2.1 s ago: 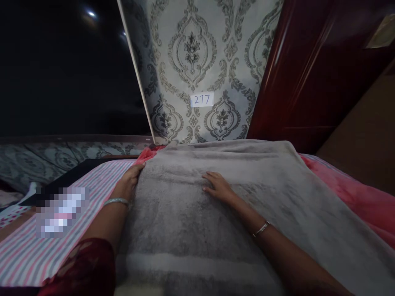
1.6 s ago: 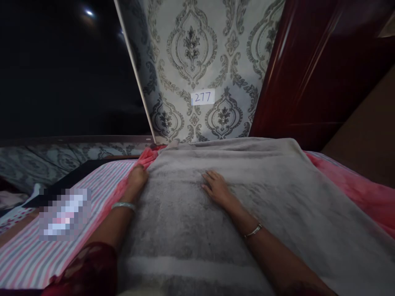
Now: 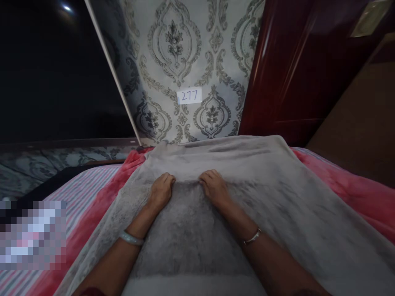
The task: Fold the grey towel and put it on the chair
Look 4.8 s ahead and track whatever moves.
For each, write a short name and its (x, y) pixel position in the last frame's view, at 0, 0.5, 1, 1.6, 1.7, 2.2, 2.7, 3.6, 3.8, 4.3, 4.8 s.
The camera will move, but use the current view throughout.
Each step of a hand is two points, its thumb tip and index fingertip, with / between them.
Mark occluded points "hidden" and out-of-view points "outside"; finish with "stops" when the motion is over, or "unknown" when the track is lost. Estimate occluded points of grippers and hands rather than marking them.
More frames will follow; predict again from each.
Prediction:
grey towel: (210, 210) (208, 200) (205, 202) (210, 200) (208, 201) (211, 201) (211, 203) (217, 212) (214, 213) (216, 215) (213, 217)
left hand: (172, 180)/(174, 184) (176, 181)/(175, 181) (177, 182)/(174, 184) (177, 183)/(175, 183) (177, 183)/(174, 183) (176, 182)/(173, 184) (177, 182)/(174, 184) (165, 187)/(165, 187) (158, 189)/(161, 189) (156, 189)/(159, 187) (150, 188)/(151, 188)
right hand: (199, 180)/(196, 182) (202, 178)/(199, 177) (281, 179)/(274, 170) (312, 176)/(315, 165) (311, 177)/(310, 165) (320, 175)/(314, 174) (278, 181)/(272, 170) (276, 184)/(272, 182) (275, 185)/(272, 182) (275, 186)/(270, 181) (289, 189)/(284, 188)

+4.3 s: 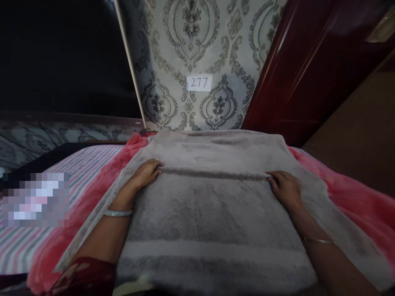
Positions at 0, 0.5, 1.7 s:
grey towel: (213, 197) (211, 198) (218, 207)
left hand: (159, 170)/(161, 168) (154, 168)/(154, 168) (108, 109)/(97, 109)
right hand: (269, 177)/(265, 173) (281, 180)/(277, 179) (348, 124)/(351, 124)

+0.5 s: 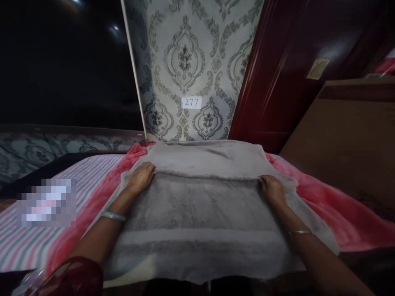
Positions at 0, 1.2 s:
left hand: (156, 172)/(155, 173) (126, 126)/(116, 126)
right hand: (260, 180)/(257, 179) (288, 136)/(292, 135)

